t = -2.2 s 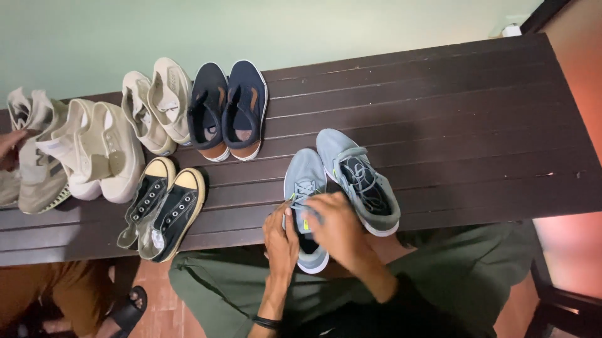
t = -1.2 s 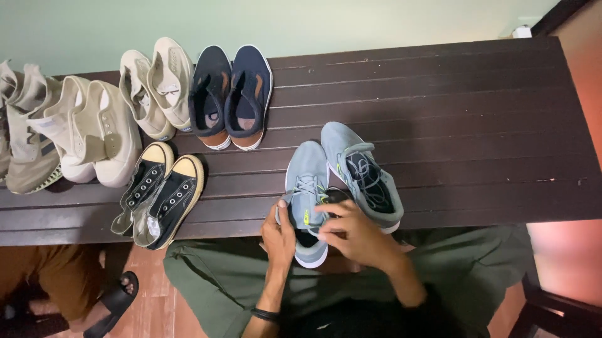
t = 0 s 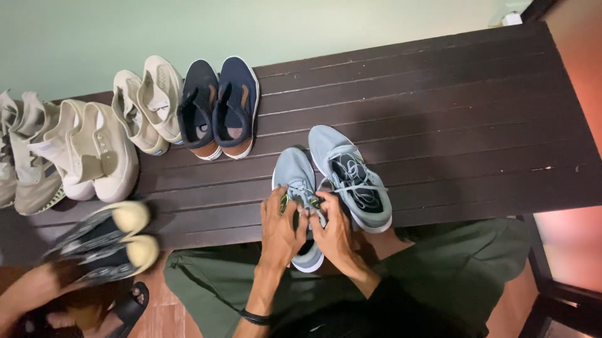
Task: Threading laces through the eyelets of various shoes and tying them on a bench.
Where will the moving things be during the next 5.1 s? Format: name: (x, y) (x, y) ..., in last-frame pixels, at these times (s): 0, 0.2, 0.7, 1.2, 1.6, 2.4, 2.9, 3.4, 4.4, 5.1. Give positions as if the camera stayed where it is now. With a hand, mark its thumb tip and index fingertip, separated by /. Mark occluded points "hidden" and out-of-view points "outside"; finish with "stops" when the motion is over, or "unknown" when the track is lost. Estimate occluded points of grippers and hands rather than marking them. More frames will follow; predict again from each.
gray-blue running shoe: (298, 205) (298, 206) (302, 209) (297, 211) (301, 211) (305, 207) (305, 208) (301, 208) (304, 215) (284, 215)
gray shoelace: (303, 194) (302, 198) (305, 205) (275, 236) (291, 236) (304, 194) (293, 214) (299, 195) (327, 196) (288, 201)
left hand: (305, 211)/(297, 211) (309, 221)/(296, 225) (321, 255)/(310, 262) (209, 308)/(243, 304) outside (312, 218)/(305, 204) (302, 258)/(299, 266) (284, 210)/(286, 204) (281, 213)/(284, 207) (261, 213)/(263, 210)
right hand: (314, 215)/(316, 195) (320, 217)/(319, 197) (329, 213)/(327, 197) (328, 213)/(322, 198) (326, 215)/(320, 198) (319, 205)/(320, 204) (319, 205)/(318, 196) (299, 213)/(298, 208) (389, 179)/(390, 174) (319, 196)/(318, 198)

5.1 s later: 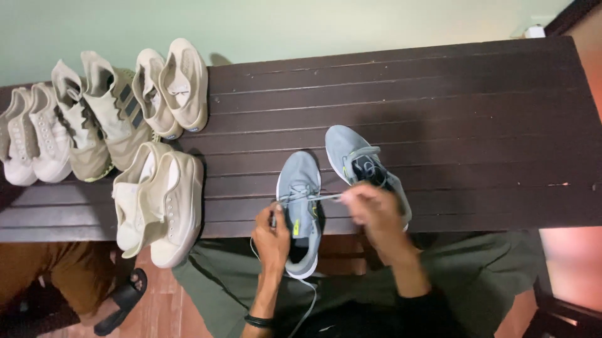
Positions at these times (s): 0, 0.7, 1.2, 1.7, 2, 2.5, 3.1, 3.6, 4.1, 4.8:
gray-blue running shoe: (300, 212) (296, 210) (302, 216) (322, 215) (326, 217) (321, 223) (326, 220) (323, 221) (321, 223) (324, 211)
gray shoelace: (309, 198) (297, 196) (307, 196) (322, 197) (329, 199) (306, 207) (326, 201) (311, 202) (299, 208) (275, 215)
left hand: (278, 209)/(279, 206) (280, 206)/(280, 204) (280, 210)/(285, 210) (321, 218)/(325, 199) (322, 214)/(322, 212) (285, 213)/(280, 216) (332, 217)/(332, 214) (301, 219)/(296, 202) (278, 212)/(280, 213) (328, 213)/(326, 216)
right hand: (341, 196)/(339, 198) (293, 209)/(294, 212) (412, 194)/(421, 178) (332, 215)/(336, 205) (337, 218)/(340, 212) (340, 216)/(342, 215) (344, 215)/(346, 212) (337, 212)/(340, 212) (349, 216)/(348, 217) (343, 215)/(343, 217)

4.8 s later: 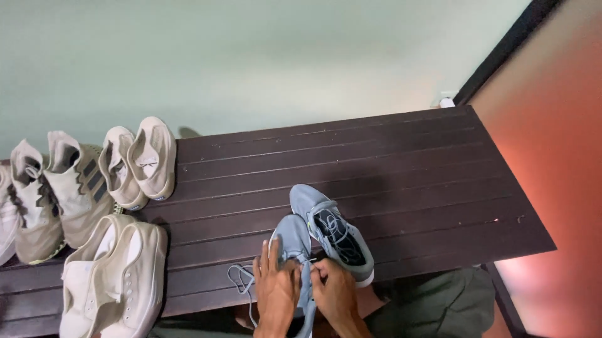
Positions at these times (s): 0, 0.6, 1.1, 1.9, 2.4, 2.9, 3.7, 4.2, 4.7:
gray-blue running shoe: (295, 267) (290, 272) (293, 278) (293, 281) (287, 278) (287, 276) (291, 279) (295, 274) (288, 272)
gray shoelace: (246, 277) (272, 260) (291, 260) (277, 261) (312, 251) (281, 255) (284, 258) (287, 262) (314, 254)
left hand: (299, 268)/(298, 272) (278, 277)/(270, 254) (269, 273)/(270, 266) (274, 275)/(276, 267) (265, 274)/(264, 266) (272, 273)/(261, 258) (273, 275)/(271, 264) (281, 278)/(278, 263) (270, 275)/(263, 259)
right hand: (314, 269)/(314, 271) (297, 266)/(290, 251) (321, 258)/(324, 268) (289, 274)/(289, 264) (400, 239)/(397, 241) (294, 272)/(294, 252) (298, 273)/(296, 270) (303, 275)/(303, 274) (374, 253)/(378, 245)

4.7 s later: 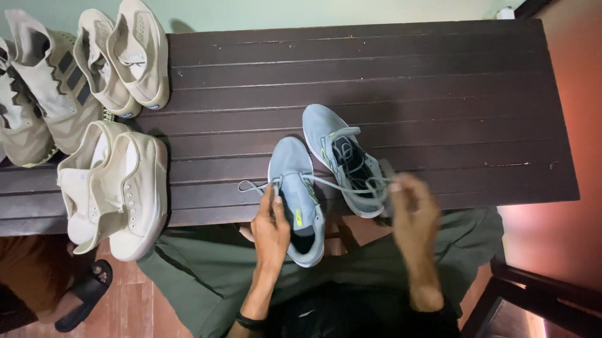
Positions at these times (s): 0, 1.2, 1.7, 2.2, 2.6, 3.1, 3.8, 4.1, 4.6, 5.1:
gray-blue running shoe: (295, 199) (295, 198) (292, 179) stops
gray shoelace: (325, 183) (330, 203) (310, 232) (314, 236) (299, 248) (298, 232) (294, 164) (302, 182) (301, 169) (308, 211)
left hand: (276, 200)/(269, 184) (355, 289)/(365, 284) (328, 332)/(325, 334) (296, 232)/(301, 234) (315, 207)/(309, 192) (300, 203)/(293, 199) (274, 179)/(278, 186) (272, 178)/(270, 173) (300, 179)/(298, 175) (307, 263)/(310, 260)
right hand: (392, 188)/(398, 180) (310, 205)/(322, 190) (299, 201)/(322, 174) (348, 209)/(341, 233) (294, 280)/(309, 299) (304, 249)/(321, 268) (287, 180)/(292, 174) (286, 220)/(288, 219) (304, 191)/(313, 184) (306, 185)/(319, 175)

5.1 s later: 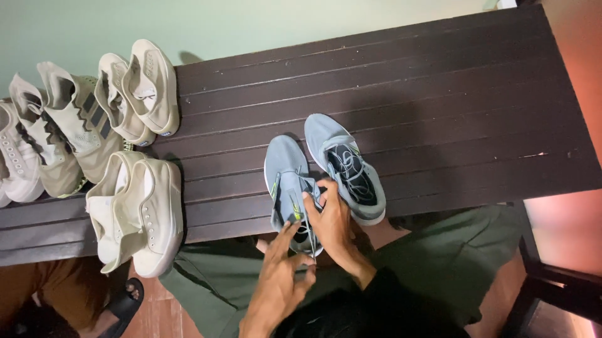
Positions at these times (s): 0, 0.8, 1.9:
left hand: (310, 272)/(313, 269) (300, 212)/(296, 198) (298, 255)/(301, 256)
right hand: (306, 195)/(319, 185) (317, 184)/(316, 187) (315, 266)/(313, 203)

